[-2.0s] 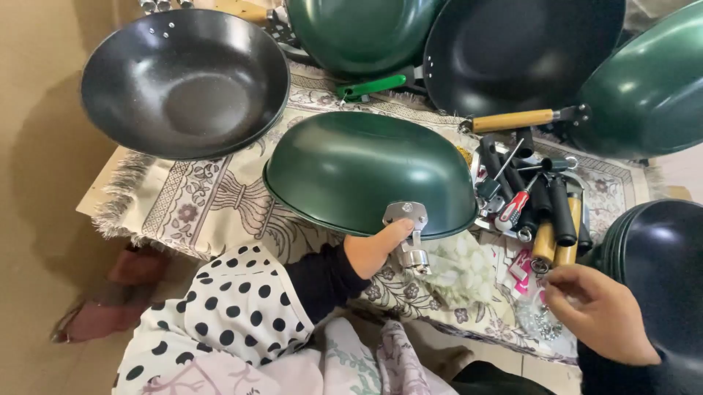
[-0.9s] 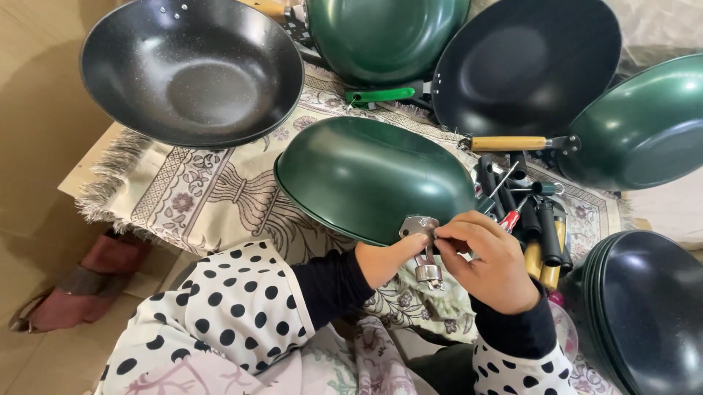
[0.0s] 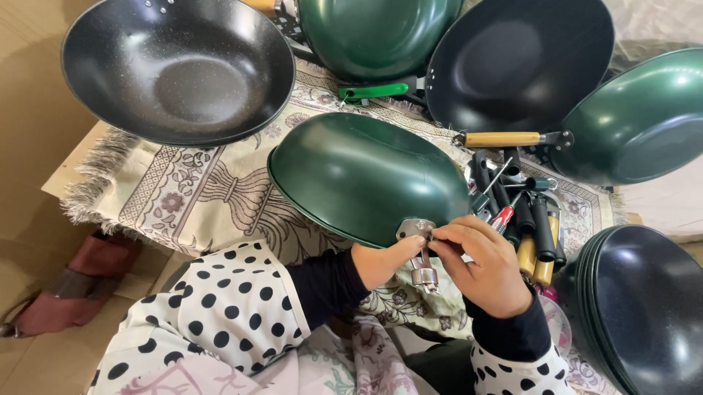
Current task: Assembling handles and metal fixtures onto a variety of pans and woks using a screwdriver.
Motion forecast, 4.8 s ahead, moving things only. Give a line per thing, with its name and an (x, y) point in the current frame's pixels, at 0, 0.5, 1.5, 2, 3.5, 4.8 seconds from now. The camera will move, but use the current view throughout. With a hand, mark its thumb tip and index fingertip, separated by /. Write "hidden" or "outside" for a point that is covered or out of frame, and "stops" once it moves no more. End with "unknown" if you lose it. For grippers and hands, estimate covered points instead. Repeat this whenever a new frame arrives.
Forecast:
left hand: (424, 235)/(425, 208) (425, 243)/(425, 207) (417, 238)/(424, 218) (420, 242)/(425, 217) (418, 236)/(424, 223) (425, 237)/(415, 215)

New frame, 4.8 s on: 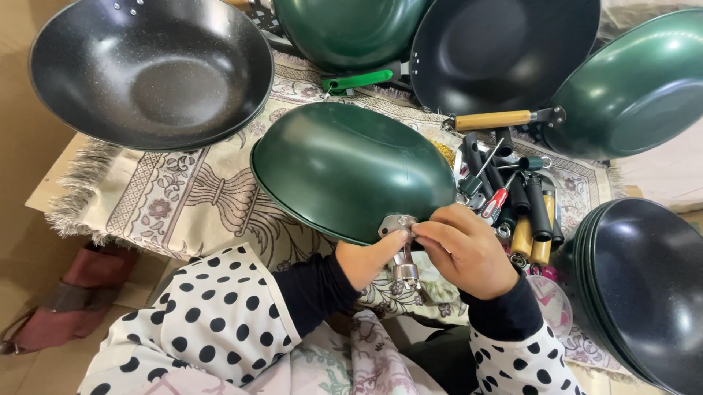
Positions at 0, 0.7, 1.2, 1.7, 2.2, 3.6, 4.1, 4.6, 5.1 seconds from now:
green wok without a handle: (351, 170) (351, 169) (352, 166) (357, 168) (371, 174) (439, 160) (441, 159) (429, 151) (414, 143)
metal handle bracket: (401, 245) (400, 246) (399, 244) (398, 243) (409, 235) (465, 224) (471, 226) (472, 216) (460, 199)
left hand: (411, 228)/(402, 206) (412, 230)/(398, 202) (409, 229)/(395, 204) (412, 222)/(397, 201) (429, 260)/(423, 235) (440, 217)/(440, 212) (451, 213)/(447, 215) (450, 198)/(436, 209) (430, 197)/(430, 186)
right hand: (422, 234)/(417, 229) (416, 238)/(414, 232) (413, 235)/(413, 230) (413, 250)/(413, 230) (427, 230)/(441, 213) (525, 302)/(519, 299) (517, 302)/(512, 302) (522, 298)/(527, 300) (427, 221)/(430, 220)

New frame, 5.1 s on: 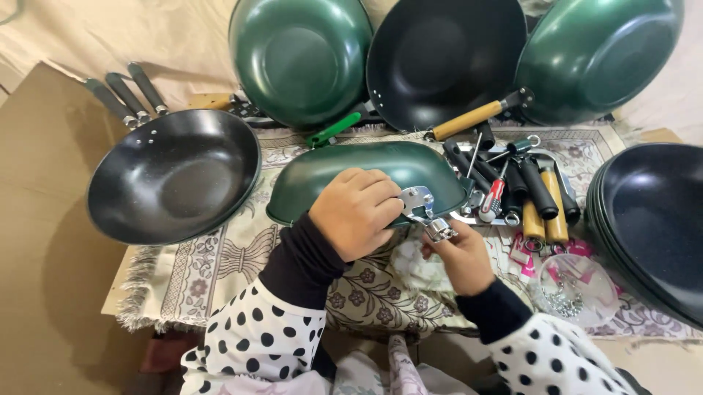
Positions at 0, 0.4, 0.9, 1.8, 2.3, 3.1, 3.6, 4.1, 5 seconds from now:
metal handle bracket: (424, 210) (418, 213) (421, 218) (420, 218) (419, 218) (418, 223) (416, 224) stops
left hand: (397, 215)/(395, 206) (400, 230)/(391, 209) (400, 231)/(392, 213) (399, 231)/(393, 214) (397, 229)/(392, 213) (394, 233)/(391, 217) stops
right hand: (424, 235)/(428, 233) (392, 216)/(390, 224) (390, 230)/(384, 246) (397, 227)/(395, 242) (394, 231)/(391, 246) (399, 233)/(394, 246) (396, 234)/(390, 245) (396, 230)/(388, 245) (393, 222)/(386, 233)

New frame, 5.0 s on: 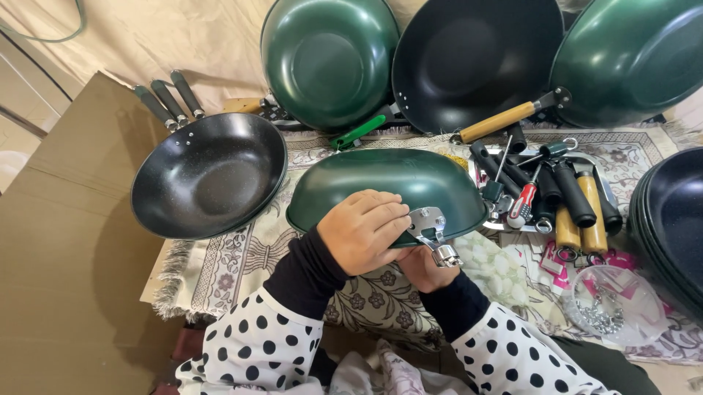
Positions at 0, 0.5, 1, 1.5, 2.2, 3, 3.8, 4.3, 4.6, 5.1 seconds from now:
green wok without a handle: (387, 188) (385, 187) (386, 190) (382, 191) (390, 201) (380, 205) stops
metal handle bracket: (433, 233) (432, 233) (433, 237) (431, 236) (442, 260) (426, 263) stops
left hand: (412, 244)/(410, 219) (413, 246)/(409, 220) (414, 249)/(410, 223) (409, 250)/(408, 224) (415, 257)/(414, 250) (393, 260)/(390, 257) stops
right hand: (415, 229)/(408, 240) (440, 261)/(436, 268) (409, 238)/(404, 243) (427, 251)/(424, 257) (440, 305)/(456, 251) (422, 299)/(432, 268) stops

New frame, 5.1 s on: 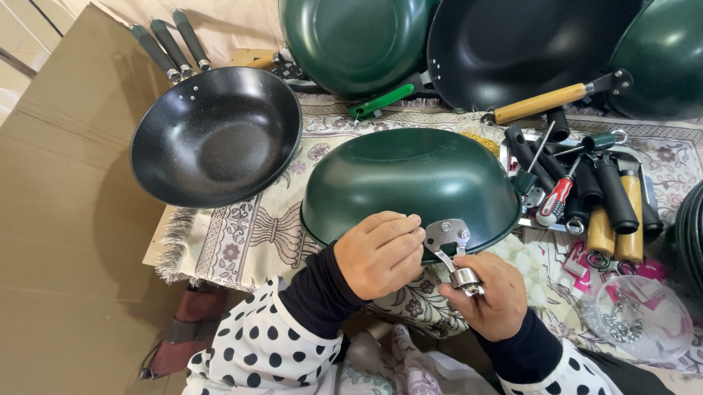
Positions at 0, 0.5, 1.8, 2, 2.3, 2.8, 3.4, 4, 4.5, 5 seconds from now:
green wok without a handle: (410, 189) (410, 190) (411, 163) (411, 165) (410, 169) (406, 170) (407, 174) (401, 167) stops
metal handle bracket: (453, 252) (457, 253) (462, 206) (463, 207) (463, 214) (461, 217) (461, 221) (451, 206) (448, 200) (447, 206)
left hand: (426, 256)/(417, 252) (429, 251)/(417, 257) (437, 220)/(435, 193) (440, 222)/(435, 197) (440, 227)/(438, 204) (437, 230)/(429, 207) (438, 232)/(428, 212) (428, 219)/(423, 195) (430, 215)/(426, 189) (424, 212)/(426, 193)
right hand: (441, 292)/(459, 260) (498, 306)/(491, 255) (439, 210)/(442, 212) (445, 211)/(446, 212) (443, 208)/(448, 210) (445, 203)/(443, 208) (454, 201)/(444, 211) (463, 210)/(439, 213) (502, 222)/(459, 203) (462, 217)/(455, 196)

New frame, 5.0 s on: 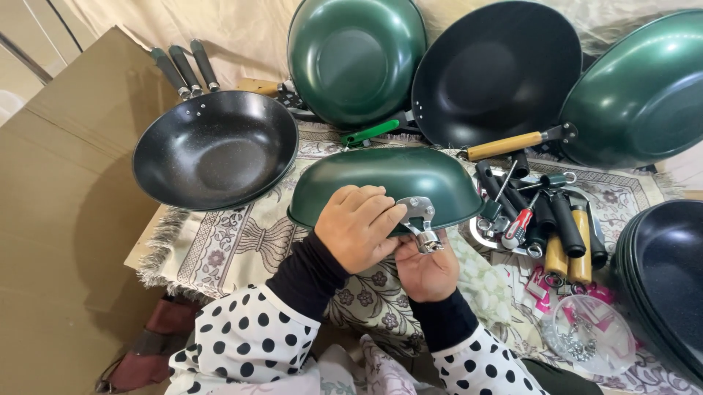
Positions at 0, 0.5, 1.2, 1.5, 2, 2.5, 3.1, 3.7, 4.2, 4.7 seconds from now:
green wok without a handle: (384, 184) (388, 185) (390, 184) (391, 183) (410, 182) (410, 180) (409, 176) (381, 173) (374, 179) (368, 183)
left hand: (400, 226)/(402, 207) (403, 230)/(405, 208) (401, 222)/(403, 209) (401, 215)/(402, 207) (404, 228)/(404, 203) (410, 225)/(382, 216) (407, 222)/(381, 211) (393, 201)/(387, 209) (401, 208)/(392, 218) (414, 222)/(398, 224)
right hand: (435, 239)/(429, 219) (434, 240)/(429, 222) (424, 234)/(411, 231) (406, 244)/(413, 233) (396, 271)/(400, 269) (595, 313)/(599, 311) (588, 342)/(574, 333) (586, 334)/(577, 329) (558, 308)/(562, 308) (442, 219)/(440, 218)

